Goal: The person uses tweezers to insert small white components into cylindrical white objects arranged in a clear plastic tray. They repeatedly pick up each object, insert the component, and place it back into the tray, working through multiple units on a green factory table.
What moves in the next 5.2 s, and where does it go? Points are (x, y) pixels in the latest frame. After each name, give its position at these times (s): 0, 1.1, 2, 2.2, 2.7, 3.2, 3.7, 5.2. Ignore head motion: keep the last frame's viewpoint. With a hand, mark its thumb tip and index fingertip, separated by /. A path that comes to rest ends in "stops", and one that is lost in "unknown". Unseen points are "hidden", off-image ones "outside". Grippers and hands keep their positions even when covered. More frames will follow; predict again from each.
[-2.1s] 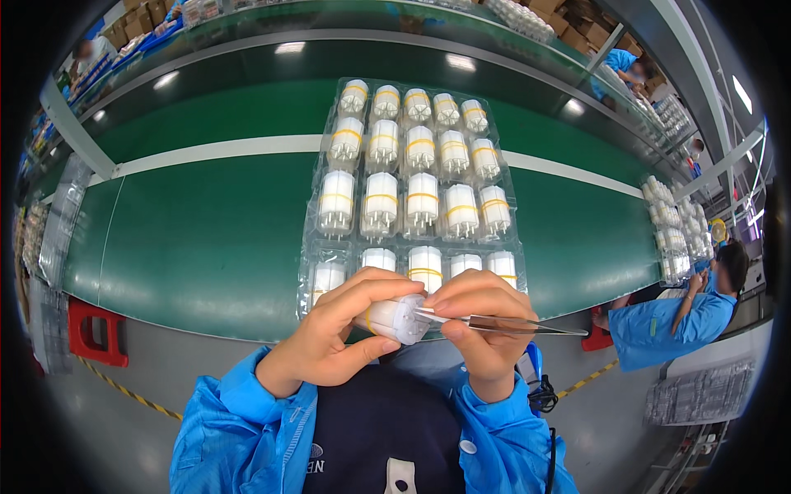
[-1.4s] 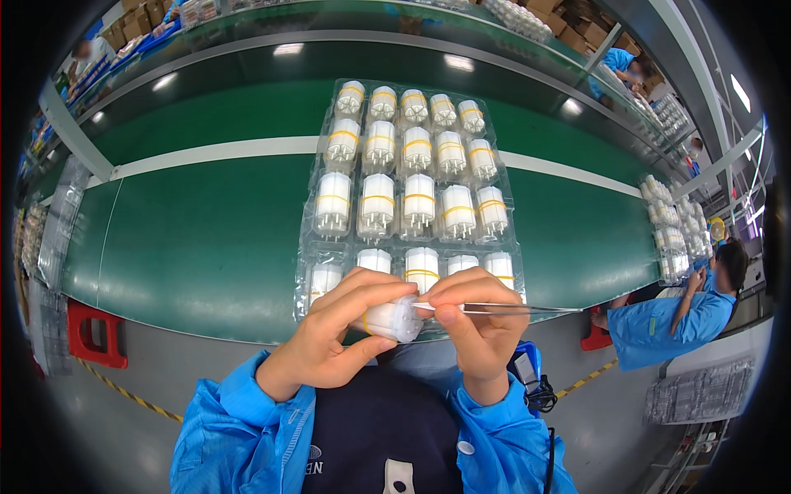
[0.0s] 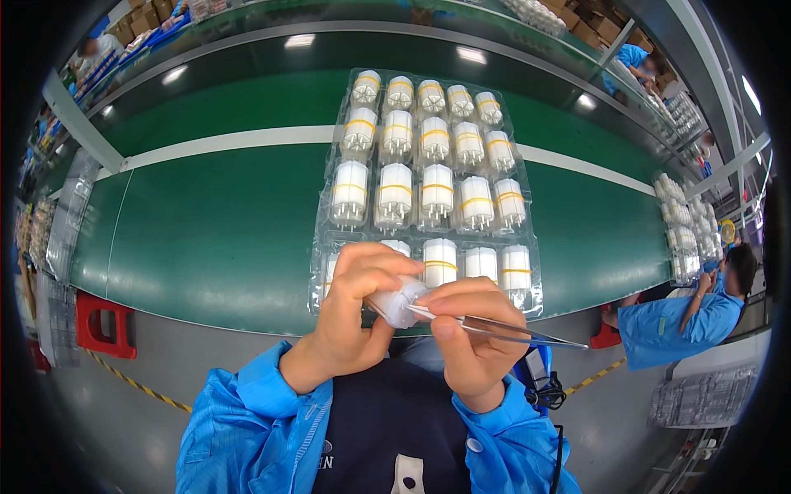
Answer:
metal tweezers with white tips: (494, 329) (492, 321) (496, 313) (495, 314) (499, 306) (506, 326) (510, 311) (507, 303)
left hand: (404, 300)/(393, 284) (401, 296)/(394, 280) (391, 300)/(404, 275) (391, 299)/(403, 274) (396, 306)/(413, 279) (409, 329)/(409, 285) (408, 328)/(403, 287) (413, 321)/(412, 259)
right hand: (426, 320)/(434, 303) (430, 312)/(433, 298) (442, 304)/(440, 293) (442, 306)/(440, 293) (432, 301)/(436, 286) (438, 315)/(442, 297) (444, 308)/(449, 296) (452, 304)/(458, 276)

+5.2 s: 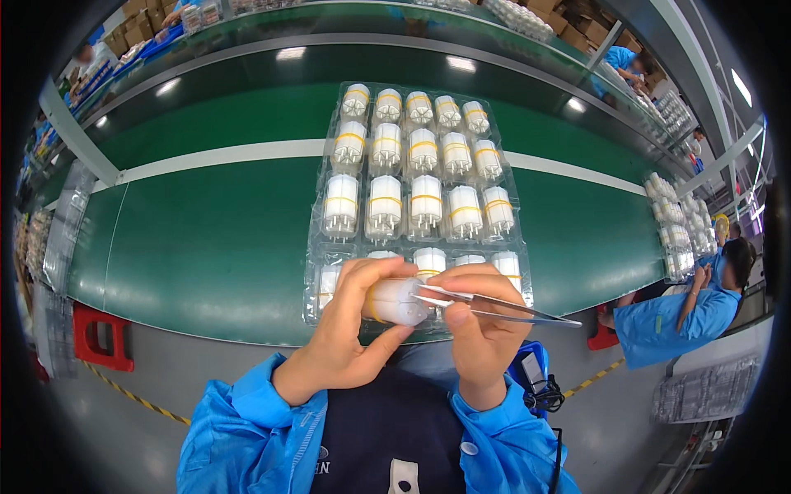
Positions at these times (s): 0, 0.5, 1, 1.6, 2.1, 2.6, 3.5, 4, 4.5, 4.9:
left hand: (405, 328)/(401, 268) (395, 318)/(408, 276) (392, 321)/(409, 278) (393, 331)/(410, 282) (398, 337)/(412, 284) (397, 329)/(406, 283) (393, 315)/(407, 273) stops
right hand: (441, 310)/(446, 283) (435, 312)/(433, 294) (441, 310)/(435, 301) (432, 311)/(435, 297) (437, 307)/(439, 295) (427, 304)/(430, 290) (437, 310)/(436, 297) (450, 312)/(443, 304) (444, 310)/(440, 300) (446, 308)/(439, 297)

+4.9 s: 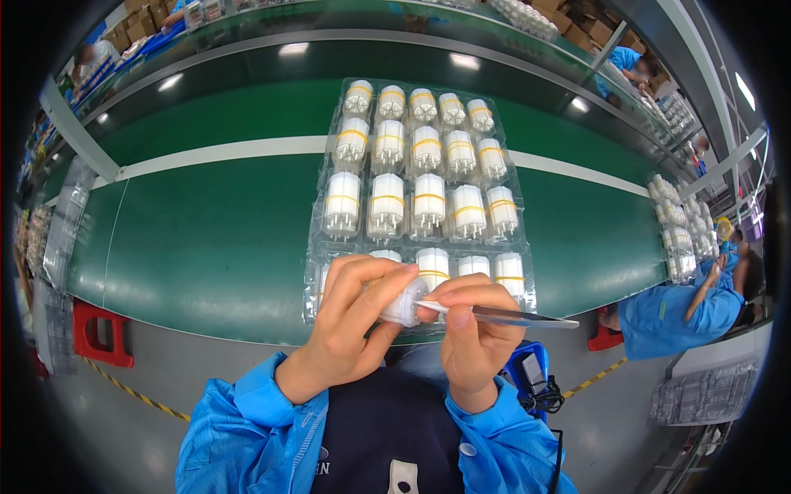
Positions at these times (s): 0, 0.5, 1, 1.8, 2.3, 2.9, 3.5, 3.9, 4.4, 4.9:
metal tweezers with white tips: (497, 316) (496, 313) (493, 310) (494, 310) (493, 319) (503, 330) (503, 314) (503, 314) (502, 317) (523, 307)
left hand: (394, 318)/(414, 270) (395, 316)/(415, 267) (394, 314)/(412, 269) (395, 316)/(414, 268) (394, 313)/(416, 266) (407, 346)/(424, 285) unknown
right hand: (449, 311)/(442, 299) (452, 308)/(446, 295) (450, 306)/(442, 295) (450, 306)/(441, 295) (425, 304)/(429, 293) (436, 320)/(441, 302) (440, 311)/(446, 295) (441, 310)/(444, 296) (437, 310)/(441, 296) (466, 302)/(474, 284)

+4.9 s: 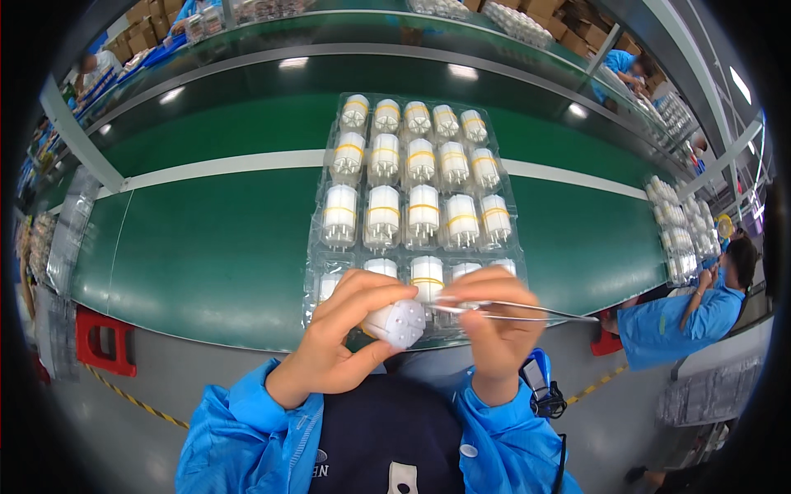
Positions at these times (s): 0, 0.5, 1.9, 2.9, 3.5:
metal tweezers with white tips: (513, 310) (573, 297) (554, 296) (556, 312) (484, 337)
white cylinder with yellow band: (394, 321) (335, 291) (320, 294) (328, 285) (328, 285)
white cylinder with yellow band: (379, 268) (379, 268) (379, 268) (388, 312) (394, 317)
left hand: (395, 345)/(410, 288) (357, 302)/(335, 260) (346, 327)/(309, 259) (401, 345)/(390, 298) (394, 341)/(399, 286)
right hand: (457, 307)/(464, 289) (563, 288)/(562, 267) (547, 290)/(540, 275) (543, 304)/(535, 287) (428, 336)/(430, 319)

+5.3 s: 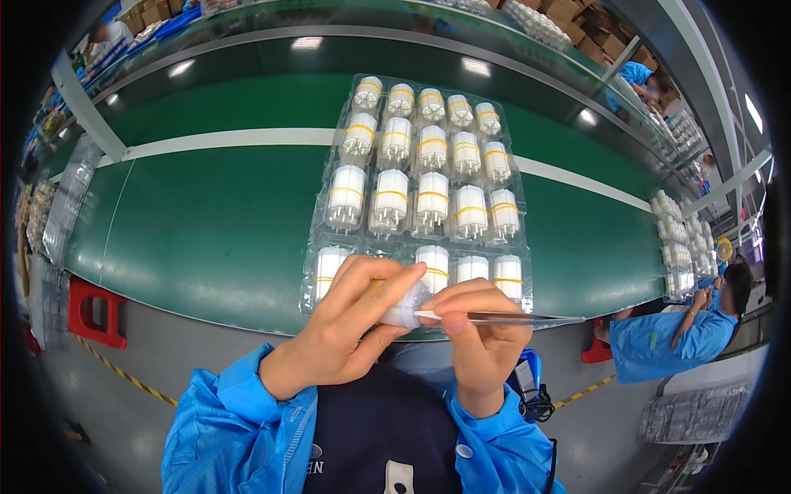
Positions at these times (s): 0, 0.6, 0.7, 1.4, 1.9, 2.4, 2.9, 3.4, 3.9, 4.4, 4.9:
metal tweezers with white tips: (497, 319) (501, 338) (501, 335) (500, 318) (500, 311) (499, 321) (498, 333) (490, 322) (490, 321) (487, 326) (497, 320)
white cylinder with yellow band: (403, 304) (401, 324) (402, 324) (401, 321) (399, 322) (397, 318) (398, 304) (393, 301) (393, 299) (393, 296) (396, 310)
left hand: (398, 329)/(423, 266) (406, 358)/(431, 284) (406, 359)/(431, 285) (404, 353)/(428, 285) (405, 356)/(425, 287) (399, 343)/(425, 283) (406, 317)/(409, 274) (390, 309)/(404, 274) (397, 304)/(405, 269) (389, 306)/(407, 269) (395, 331)/(415, 280)
right hand: (440, 316)/(439, 306) (441, 338)/(443, 318) (443, 334)/(446, 315) (443, 319)/(447, 307) (450, 313)/(448, 307) (430, 316)/(431, 305) (444, 322)/(445, 305) (437, 314)/(436, 301) (437, 313)/(435, 302) (424, 312)/(425, 299) (437, 311)/(440, 297)

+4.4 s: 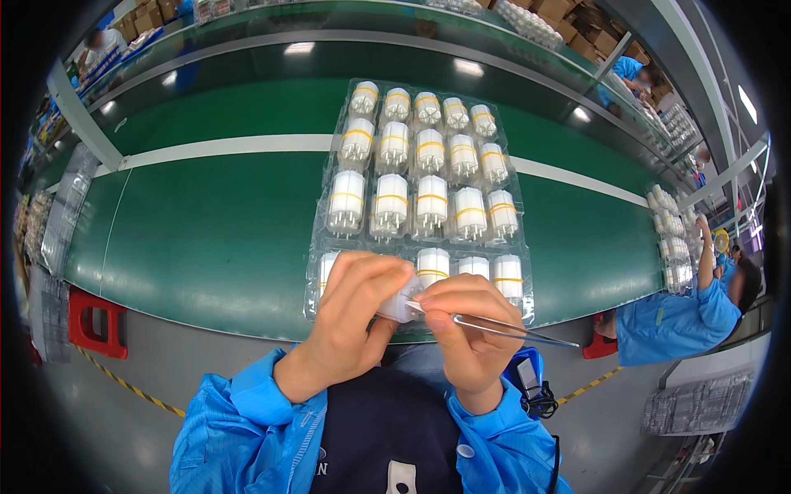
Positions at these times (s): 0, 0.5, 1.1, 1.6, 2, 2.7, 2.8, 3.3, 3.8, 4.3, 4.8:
metal tweezers with white tips: (491, 326) (501, 319) (500, 321) (513, 333) (506, 318) (513, 319) (513, 318) (510, 310) (515, 309) (513, 307) (516, 312)
white cylinder with yellow band: (397, 299) (400, 313) (400, 310) (412, 303) (411, 303) (418, 303) stops
left hand: (392, 310)/(410, 272) (400, 334)/(418, 283) (397, 324)/(417, 281) (413, 321)/(421, 269) (408, 316)/(426, 269) (410, 315)/(437, 269) (410, 317)/(438, 268) (415, 320)/(437, 267) stops
right hand: (428, 314)/(429, 302) (441, 313)/(444, 299) (434, 308)/(434, 296) (463, 323)/(460, 307) (454, 311)/(451, 296) (464, 313)/(461, 303) (461, 312)/(460, 303) (457, 308)/(459, 292) (461, 302)/(463, 286) (456, 300)/(460, 286) (463, 305)/(466, 291)

